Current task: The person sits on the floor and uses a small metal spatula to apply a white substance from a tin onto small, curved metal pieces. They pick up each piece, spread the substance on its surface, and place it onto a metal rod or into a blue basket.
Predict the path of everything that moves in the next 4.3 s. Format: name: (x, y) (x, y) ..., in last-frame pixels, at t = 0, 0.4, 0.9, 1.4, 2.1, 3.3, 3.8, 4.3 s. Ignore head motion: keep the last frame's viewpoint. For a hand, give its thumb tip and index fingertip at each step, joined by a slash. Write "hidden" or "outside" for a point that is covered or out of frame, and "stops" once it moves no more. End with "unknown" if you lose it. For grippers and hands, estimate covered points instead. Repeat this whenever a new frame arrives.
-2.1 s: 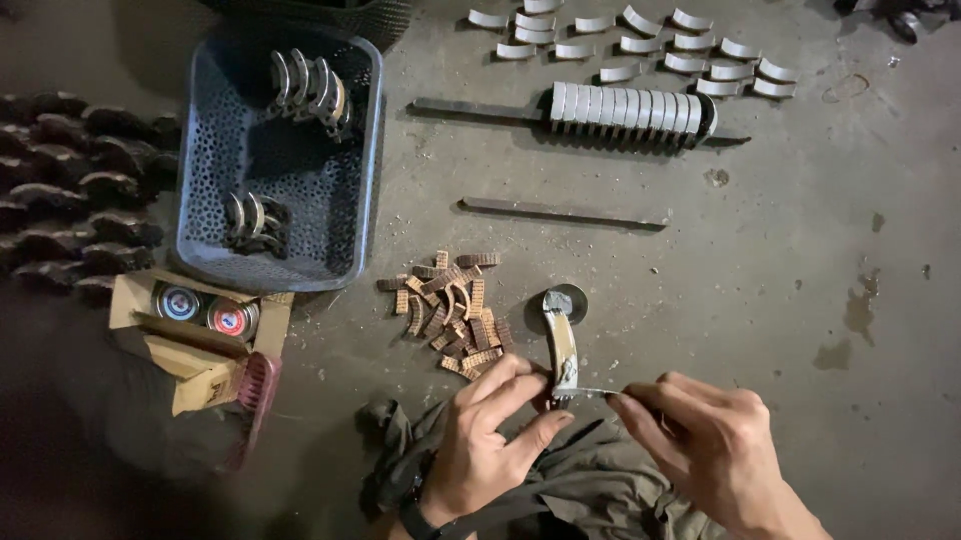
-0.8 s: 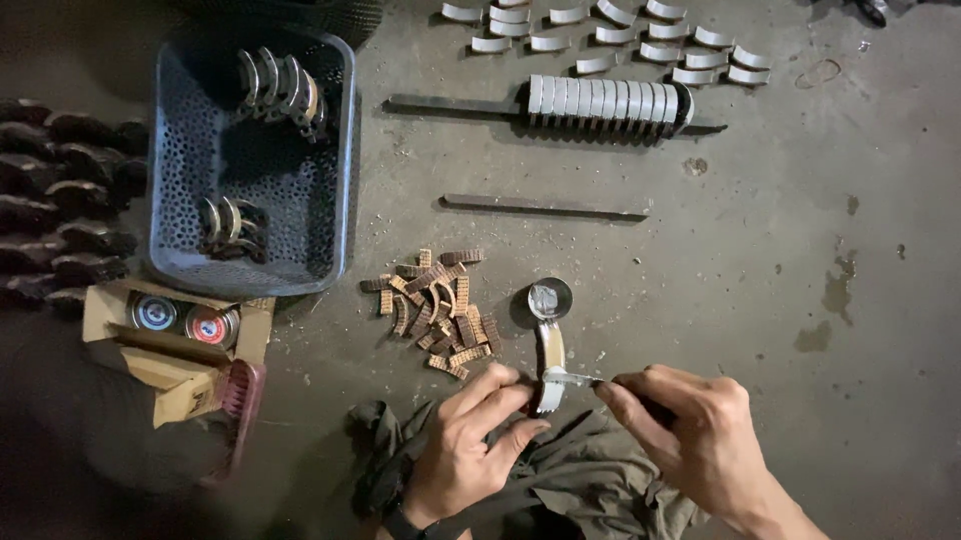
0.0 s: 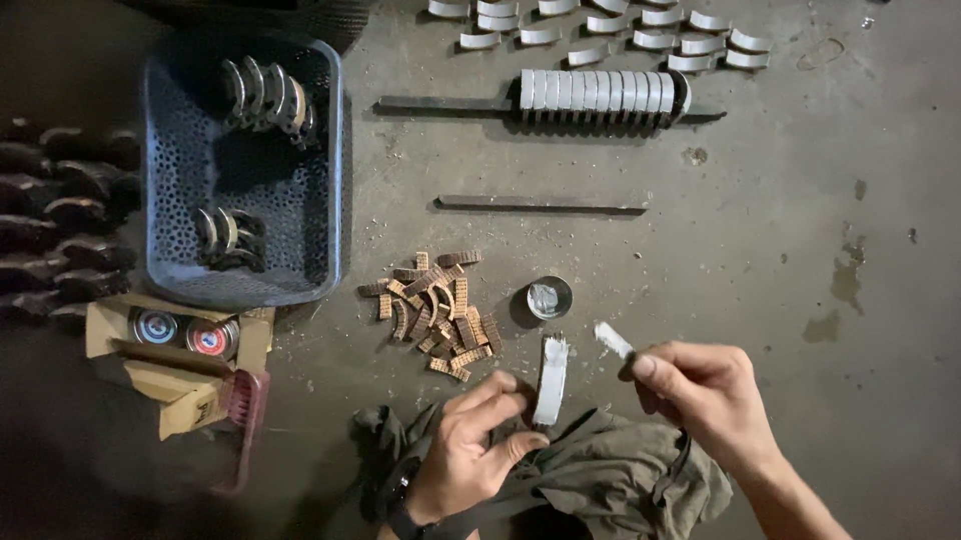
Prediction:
small metal spatula: (626, 351) (614, 352) (594, 377) (586, 387) (584, 375) (606, 282) (619, 273) (611, 294)
curved metal brake shoe: (551, 381) (541, 374) (529, 356) (530, 357) (536, 369) (509, 241) (516, 90) (514, 90)
left hand: (550, 438)/(533, 411) (544, 430)/(529, 405) (539, 410)/(522, 390) (541, 414)/(525, 392) (538, 420)/(527, 393) (501, 286)/(498, 283) (508, 128)/(500, 116) (546, 320)/(523, 250)
right hand: (636, 363)/(629, 381) (629, 369)/(627, 366) (609, 392)/(611, 392) (605, 397)/(601, 389) (604, 390)/(600, 379) (615, 302)/(614, 291) (628, 291)/(622, 285) (621, 307)/(623, 296)

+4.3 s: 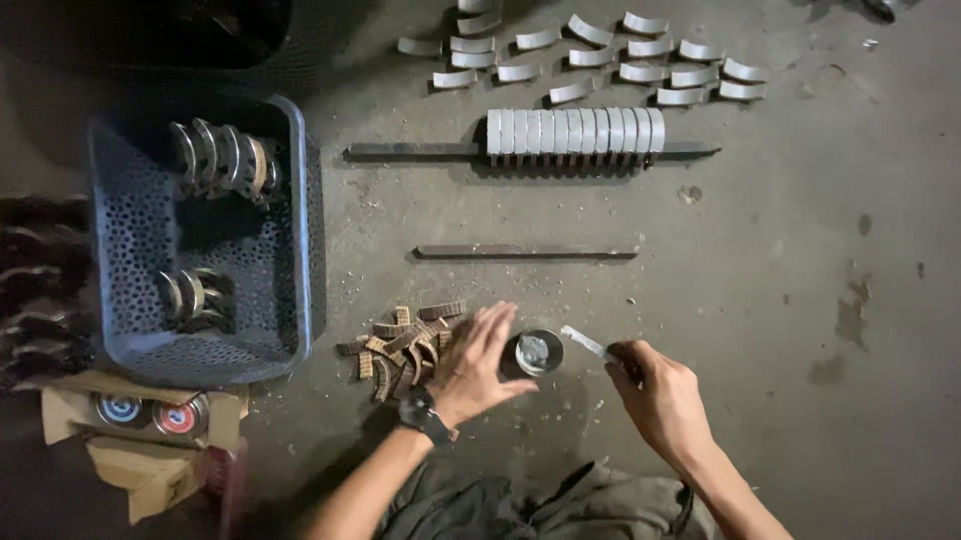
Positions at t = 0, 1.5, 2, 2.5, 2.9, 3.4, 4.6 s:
small metal spatula: (601, 351) (577, 357) (568, 368) (599, 376) (570, 482) (568, 468) (578, 465)
curved metal brake shoe: (171, 294) (171, 294) (164, 277) (376, 393) (484, 466) (466, 480) (521, 532)
left hand: (533, 377)/(507, 304) (224, 323)/(204, 309) (178, 294)/(177, 288) (399, 432)/(398, 413) (509, 523)/(488, 500) (499, 535)/(490, 508) outside/(498, 531)
right hand: (611, 367)/(615, 353) (583, 378)/(589, 368) (579, 385)/(588, 372) (620, 399)/(607, 397) (595, 494)/(597, 507) (593, 490)/(591, 475) (596, 480)/(595, 476)

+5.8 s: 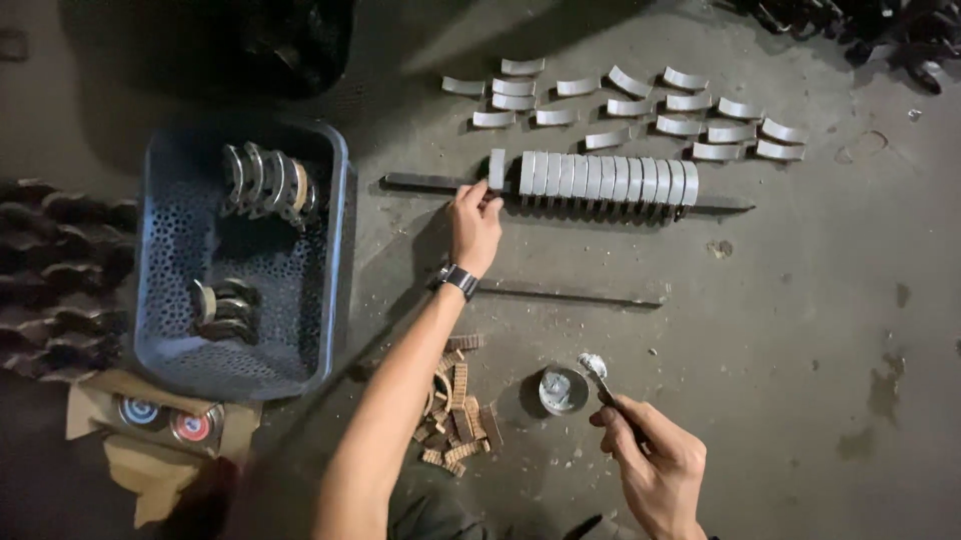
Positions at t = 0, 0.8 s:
left hand: (498, 201)/(494, 191) (223, 284)/(218, 277)

